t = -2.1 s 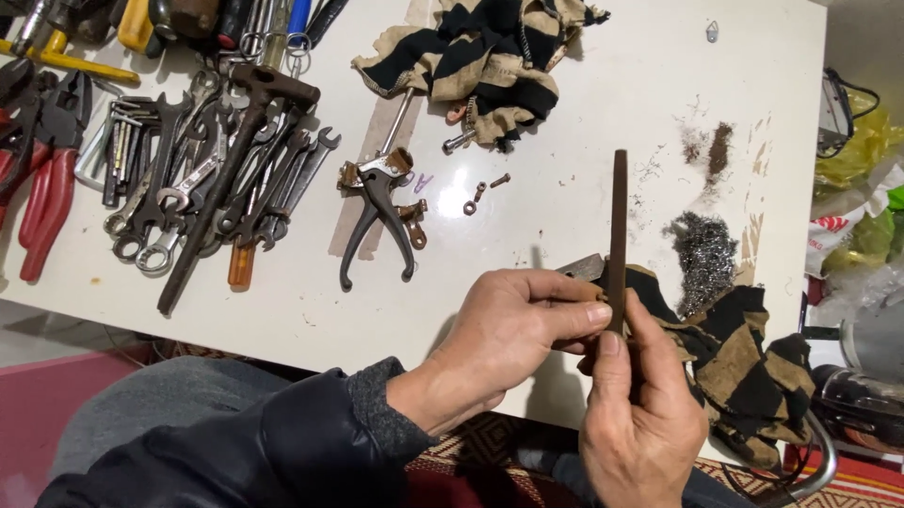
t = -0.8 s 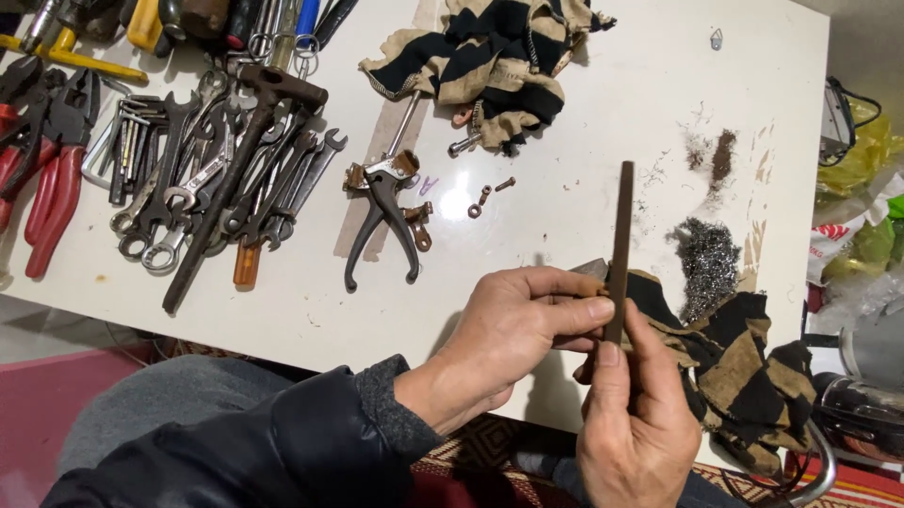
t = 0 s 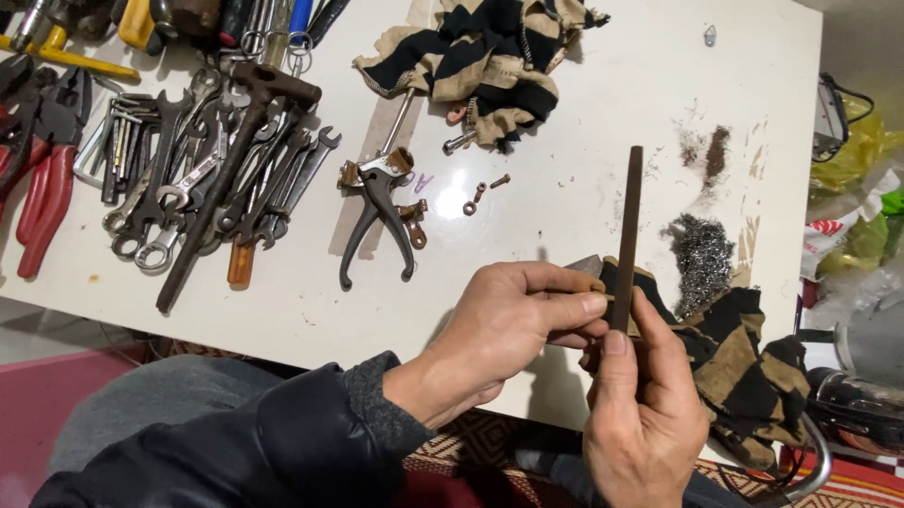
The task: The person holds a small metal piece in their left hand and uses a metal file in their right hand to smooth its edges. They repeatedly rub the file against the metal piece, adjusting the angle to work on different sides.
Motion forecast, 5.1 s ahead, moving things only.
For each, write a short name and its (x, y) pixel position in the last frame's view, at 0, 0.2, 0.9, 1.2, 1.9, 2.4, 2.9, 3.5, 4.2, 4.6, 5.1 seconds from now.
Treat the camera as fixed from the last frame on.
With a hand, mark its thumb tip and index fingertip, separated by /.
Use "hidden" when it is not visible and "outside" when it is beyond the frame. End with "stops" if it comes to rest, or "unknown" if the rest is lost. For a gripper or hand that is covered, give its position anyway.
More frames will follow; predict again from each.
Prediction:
long dark metal file: (626, 271) (621, 278) (572, 318) (557, 328) (555, 333) (556, 335) (558, 333) (559, 339) (557, 350) (565, 353) (561, 341)
small rusty metal piece: (600, 292) (583, 283) (541, 291) (535, 285) (537, 284) (538, 283) (547, 285) (550, 292) stops
left hand: (602, 301)/(605, 295) (585, 292)/(592, 282) (533, 292)/(524, 275) (529, 292)/(528, 268) (508, 281)/(538, 271) (536, 289)/(526, 287) (542, 288)/(535, 297) (514, 296)/(540, 290) (545, 294)/(545, 288) stops
right hand: (619, 338)/(640, 294) (616, 343)/(636, 299) (575, 370)/(584, 329) (561, 375)/(569, 336) (559, 381)/(571, 344) (560, 380)/(569, 346) (557, 379)/(570, 342) (563, 388)/(570, 351) (555, 393)/(569, 357) (564, 393)/(577, 377) (557, 384)/(571, 348)

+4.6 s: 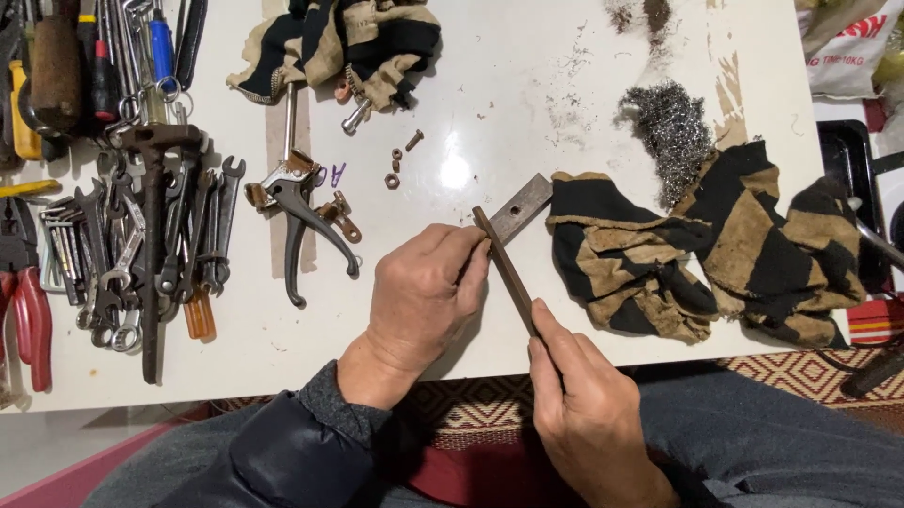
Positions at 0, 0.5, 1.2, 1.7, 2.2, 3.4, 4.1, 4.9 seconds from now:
long dark metal file: (521, 299) (518, 287) (512, 281) (513, 287) (507, 276) (513, 297) (509, 289) (502, 281)
small rusty metal piece: (487, 240) (492, 240) (489, 241) (492, 243) (491, 249) (487, 252) (484, 252) (477, 256)
left hand: (480, 244)/(482, 236) (489, 242)/(482, 238) (483, 243)/(483, 243) (486, 242)/(478, 246) (485, 246)/(479, 250) (480, 248)/(477, 250) (478, 250)/(476, 252) (470, 249)/(457, 272)
right hand: (533, 341)/(540, 320) (528, 333)/(530, 291) (521, 321)/(525, 284) (518, 329)/(526, 289) (516, 318)/(520, 278) (522, 348)/(530, 308) (520, 332)/(525, 295) (511, 320)/(513, 287)

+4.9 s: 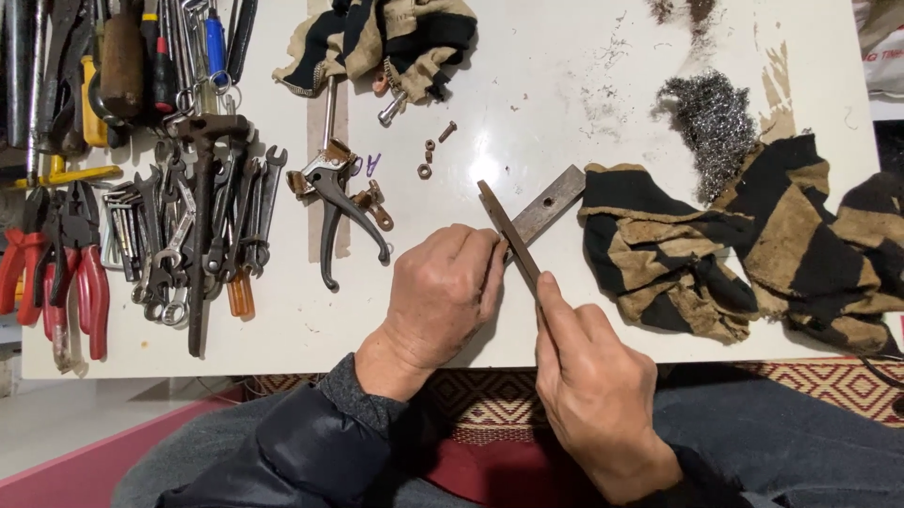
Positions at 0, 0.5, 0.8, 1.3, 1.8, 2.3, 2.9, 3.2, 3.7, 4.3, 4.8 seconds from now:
long dark metal file: (530, 271) (534, 282) (528, 267) (539, 251) (533, 271) (532, 273) (526, 261) (528, 268) (540, 283) (546, 266) (530, 283)
left hand: (499, 239)/(485, 261) (499, 243)/(492, 254) (499, 241)/(491, 260) (496, 240)/(489, 256) (500, 240)/(494, 248) (499, 240)/(491, 256) (497, 247)/(492, 261) (499, 246)/(494, 247) (500, 248)/(494, 254) (492, 244)/(489, 239) (491, 242)/(481, 248)
right hand: (538, 310)/(541, 277) (542, 325)/(546, 289) (537, 307)/(541, 272) (555, 304)/(558, 265) (545, 322)/(552, 289) (544, 324)/(548, 287) (536, 301)/(540, 270) (542, 314)/(543, 279) (549, 334)/(558, 295) (561, 324)/(566, 289) (548, 331)/(550, 297)

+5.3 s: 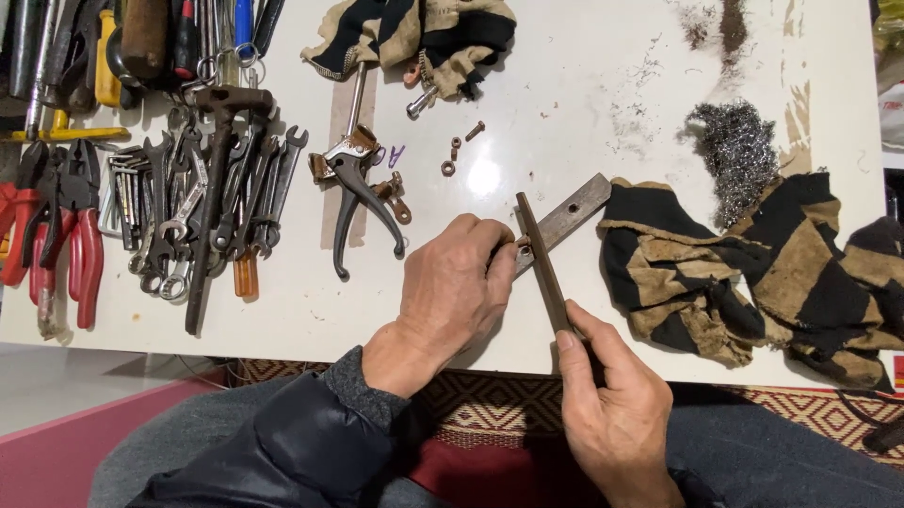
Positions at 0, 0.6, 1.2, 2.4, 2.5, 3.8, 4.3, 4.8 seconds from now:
long dark metal file: (551, 291) (563, 286) (569, 280) (587, 237) (586, 242) (582, 243) (580, 242) (600, 255)
small rusty metal piece: (516, 244) (527, 238) (527, 231) (488, 169) (490, 169) (494, 183) (492, 173) (511, 177)
left hand: (512, 246)/(502, 249) (523, 239)/(510, 239) (519, 228)/(530, 223) (476, 174)/(497, 173) (477, 172)/(496, 171) (482, 175)/(495, 166) (483, 176)/(497, 175) (496, 178)/(509, 175)
right hand: (566, 340)/(568, 307) (584, 338)/(566, 304) (586, 339)/(580, 301) (623, 286)/(609, 244) (621, 291)/(607, 248) (629, 298)/(632, 253) (625, 298)/(626, 253) (608, 295)/(601, 247)

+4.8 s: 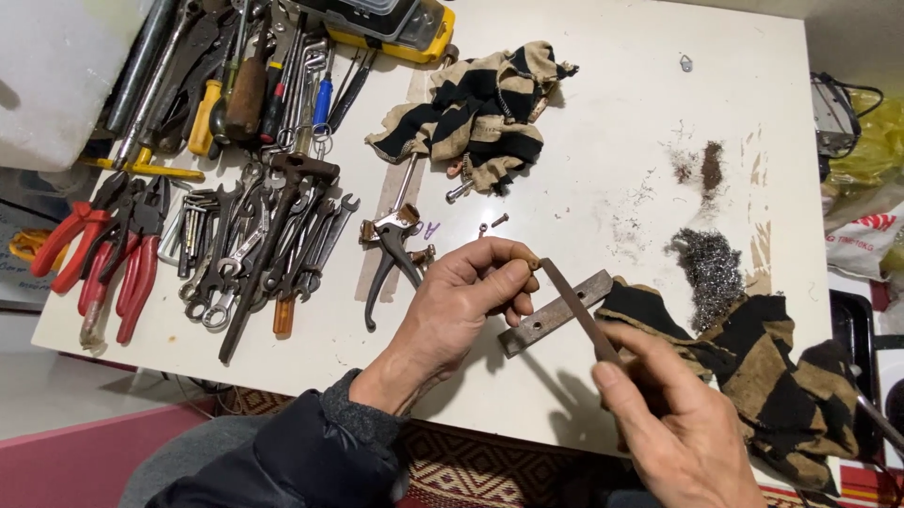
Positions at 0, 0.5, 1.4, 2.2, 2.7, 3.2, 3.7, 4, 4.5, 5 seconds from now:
long dark metal file: (599, 340) (613, 343) (619, 342) (616, 344) (610, 345) (615, 346) (613, 345) (610, 348) stops
small rusty metal piece: (535, 268) (547, 286) (546, 283) (545, 284) (539, 285) (544, 283) (544, 285) stops
left hand: (524, 267)/(534, 266) (539, 276)/(550, 271) (538, 281)/(557, 279) (539, 282)/(550, 277) (534, 285)/(546, 279) (540, 280)/(551, 276) (540, 284)/(551, 280) (540, 284)/(550, 281) (539, 285)/(549, 283) (538, 290)/(548, 288)
right hand: (603, 375)/(600, 333) (602, 343)/(580, 296) (582, 320)/(576, 281) (576, 318)/(574, 282) (570, 315)/(570, 282) (576, 319)/(575, 283) (574, 315)/(573, 283) (572, 317)/(572, 285) stops

